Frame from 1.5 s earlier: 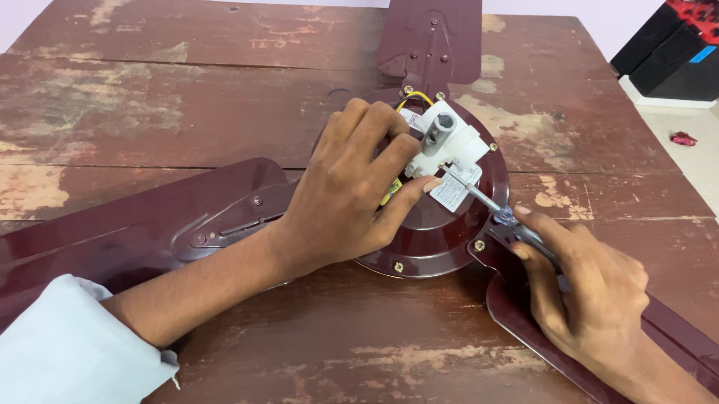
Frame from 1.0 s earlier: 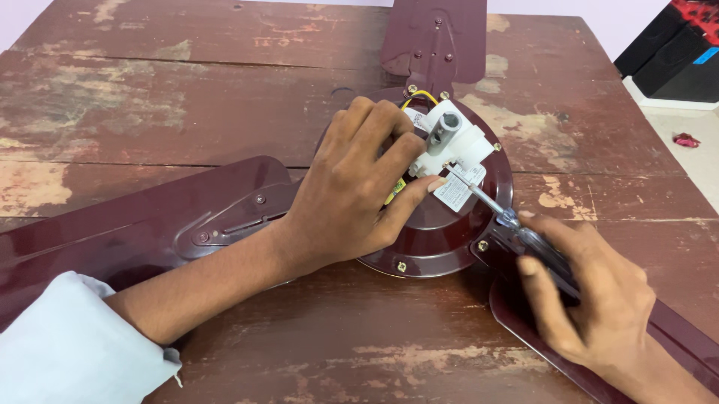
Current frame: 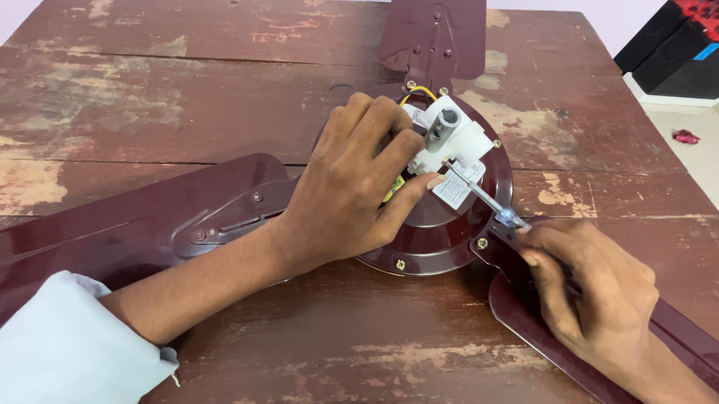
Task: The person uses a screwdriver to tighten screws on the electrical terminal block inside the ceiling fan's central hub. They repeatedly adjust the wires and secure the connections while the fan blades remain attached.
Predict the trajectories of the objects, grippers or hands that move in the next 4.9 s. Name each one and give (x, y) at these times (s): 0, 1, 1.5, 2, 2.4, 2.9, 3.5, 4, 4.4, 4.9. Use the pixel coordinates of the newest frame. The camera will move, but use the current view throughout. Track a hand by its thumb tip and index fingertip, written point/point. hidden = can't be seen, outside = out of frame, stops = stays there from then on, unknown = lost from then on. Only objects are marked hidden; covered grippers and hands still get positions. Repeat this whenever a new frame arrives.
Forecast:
right hand: (526, 245)/(541, 231) (524, 238)/(546, 228) (522, 242)/(533, 220) (523, 239)/(540, 221) (525, 240)/(542, 221) (520, 245)/(539, 220) (518, 243)/(520, 216) (509, 253)/(522, 210) (510, 249)/(522, 213) (515, 245)/(526, 210)

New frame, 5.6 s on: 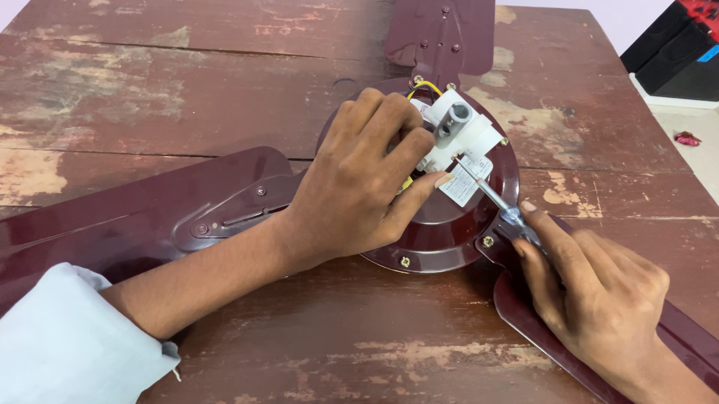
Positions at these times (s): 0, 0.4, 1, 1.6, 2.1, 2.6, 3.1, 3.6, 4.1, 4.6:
clear-handled tester screwdriver: (515, 221) (516, 221) (515, 221) (514, 221) (516, 215) (527, 210) (561, 189) (543, 208) (550, 220) (546, 220)
white capacitor and terminal block assembly: (461, 131) (459, 131) (459, 132) (459, 131) (457, 131) (459, 131) (434, 121) (423, 141) (446, 169) (459, 160)
left hand: (444, 180)/(426, 150) (443, 181)/(426, 149) (443, 181)/(426, 150) (442, 180)/(425, 148) (440, 180)/(422, 150) (442, 183)/(425, 151) (452, 201)/(451, 166) (446, 210)/(468, 179) (458, 216)/(451, 144) (452, 213)/(451, 175)
right hand: (521, 242)/(531, 208) (525, 241)/(535, 208) (522, 240)/(532, 205) (522, 241)/(533, 208) (553, 236)/(520, 228) (575, 214)/(533, 229) (598, 193)/(567, 218) (572, 224)/(555, 205) (579, 237)/(565, 217) (577, 239)/(563, 218)

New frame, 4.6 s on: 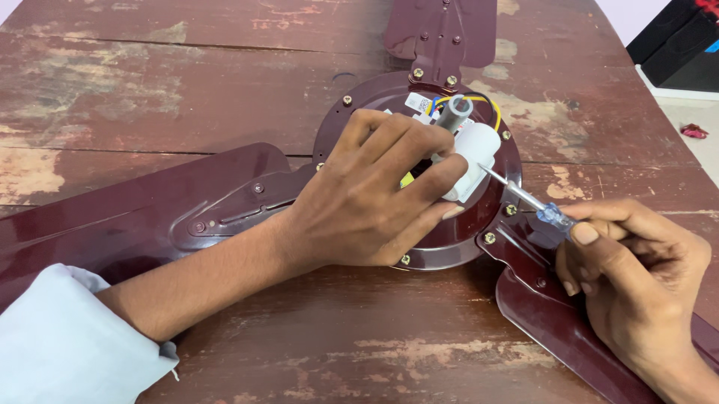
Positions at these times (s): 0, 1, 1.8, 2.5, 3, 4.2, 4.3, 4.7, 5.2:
clear-handled tester screwdriver: (550, 214) (555, 217) (543, 217) (545, 207) (547, 209) (540, 216) (540, 214) (541, 216) (539, 226)
white capacitor and terminal block assembly: (461, 153) (460, 147) (446, 110) stops
left hand: (454, 207)/(453, 168) (457, 193)/(454, 78) (430, 163)/(445, 99) (420, 150)/(451, 93) (416, 156)/(450, 94) (421, 159)/(442, 101) stops
right hand: (582, 234)/(568, 212) (588, 233)/(570, 214) (568, 232)/(557, 211) (567, 225)/(557, 198) (570, 229)/(560, 203) (550, 240)/(555, 211) (544, 240)/(562, 208) (545, 240)/(565, 212) (554, 249)/(561, 221)

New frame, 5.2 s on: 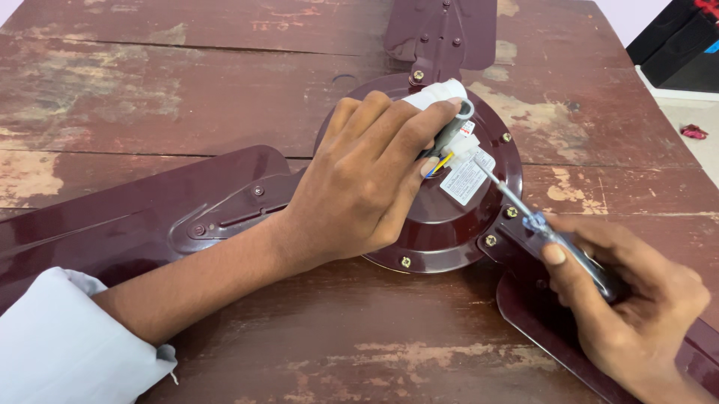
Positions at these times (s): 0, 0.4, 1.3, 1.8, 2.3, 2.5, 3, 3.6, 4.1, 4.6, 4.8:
clear-handled tester screwdriver: (539, 227) (530, 226) (533, 221) (523, 227) (526, 226) (529, 224) (531, 220) (528, 222) (519, 223) (526, 222) (526, 223)
right hand: (554, 250)/(561, 221) (540, 246)/(556, 215) (540, 248)/(555, 214) (546, 254)/(544, 213) (536, 247)/(550, 210) (539, 249)/(550, 217) (545, 250)/(551, 224) (552, 248)/(532, 226) (522, 259)/(527, 214) (546, 257)/(536, 227) (534, 246)/(541, 224)

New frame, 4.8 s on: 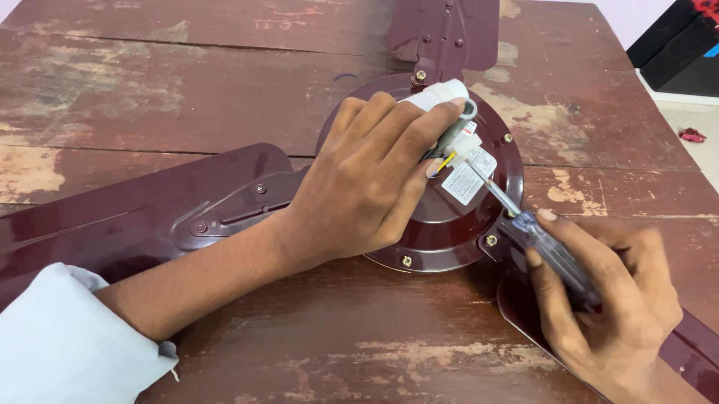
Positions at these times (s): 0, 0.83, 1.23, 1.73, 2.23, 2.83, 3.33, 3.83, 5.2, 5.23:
clear-handled tester screwdriver: (527, 226) (522, 226) (521, 227) (526, 233) (523, 227) (523, 231) (519, 229) (522, 225) (526, 206) (527, 203)
left hand: (423, 164)/(447, 103) (423, 164)/(448, 103) (423, 165)/(450, 100) (421, 166)/(450, 100) (425, 166)/(449, 103) (430, 170)/(452, 106) (428, 171)/(452, 107) (430, 171)/(456, 104) (438, 178)/(454, 105) (439, 177)/(454, 105)
right hand: (535, 249)/(541, 226) (528, 259)/(530, 225) (529, 258)/(536, 220) (534, 260)/(538, 225) (532, 255)/(536, 224) (541, 245)/(548, 214) (535, 244)/(539, 210) (539, 244)/(542, 208) (538, 222)/(546, 192) (537, 220)/(550, 183)

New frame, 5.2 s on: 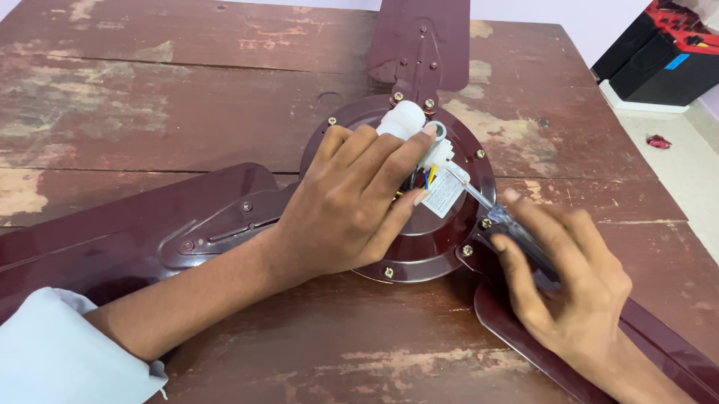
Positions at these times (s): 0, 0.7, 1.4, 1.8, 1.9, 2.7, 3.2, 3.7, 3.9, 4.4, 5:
clear-handled tester screwdriver: (500, 215) (500, 205) (511, 199) (509, 210) (504, 215) (505, 214) (503, 211) (506, 207) (506, 215) (516, 215) (523, 226)
white capacitor and terminal block assembly: (416, 134) (411, 136) (419, 138) (423, 136) (416, 143) (416, 149) (415, 149) (413, 143) (417, 144) (418, 139) (425, 142)
left hand: (417, 194)/(427, 128) (416, 191)/(426, 125) (398, 154)/(411, 106) (398, 153)/(414, 106) (397, 148)/(408, 115) (400, 136)/(408, 111) (398, 139)/(407, 115) (395, 143)/(402, 120) (395, 147)/(406, 117) (400, 145)/(408, 115) (407, 144)/(416, 114)
right hand: (509, 232)/(520, 197) (509, 223)/(509, 192) (508, 210)/(500, 190) (507, 219)/(509, 197) (502, 220)/(507, 196) (495, 218)/(506, 205) (495, 213)/(506, 214) (502, 211)/(510, 203) (509, 218)/(511, 216) (508, 231)/(528, 209) (518, 227)/(536, 211)

